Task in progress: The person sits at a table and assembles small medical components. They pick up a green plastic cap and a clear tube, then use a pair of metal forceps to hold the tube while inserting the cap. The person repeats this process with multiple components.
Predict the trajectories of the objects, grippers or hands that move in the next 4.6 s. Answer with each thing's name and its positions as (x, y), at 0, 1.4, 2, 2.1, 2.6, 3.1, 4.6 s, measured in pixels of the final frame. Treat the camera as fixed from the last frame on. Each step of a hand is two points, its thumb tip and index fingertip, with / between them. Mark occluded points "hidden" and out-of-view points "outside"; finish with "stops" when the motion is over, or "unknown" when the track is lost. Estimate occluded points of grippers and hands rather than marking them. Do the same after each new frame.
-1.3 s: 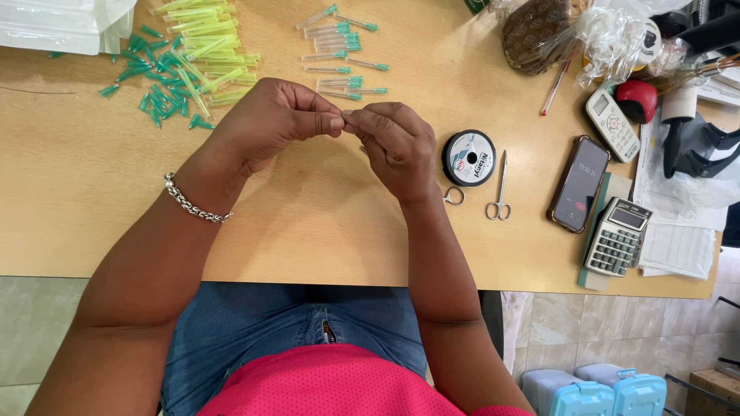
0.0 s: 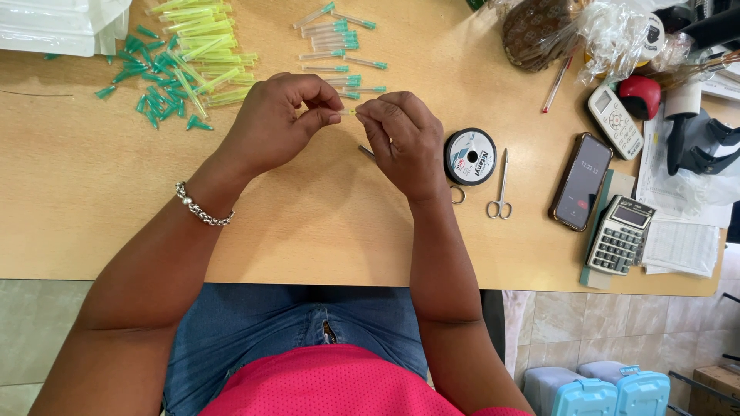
left hand: (338, 113)/(338, 111) (344, 114)/(341, 112) (334, 107)/(351, 100) (332, 109)/(351, 104) (346, 114)/(341, 125) (348, 126)/(350, 127) (345, 111)/(346, 88)
right hand: (365, 110)/(362, 110) (355, 119)/(357, 107) (360, 126)/(376, 81) (365, 117)/(371, 91) (349, 129)/(355, 102) (347, 128)/(350, 116) (360, 107)/(368, 105)

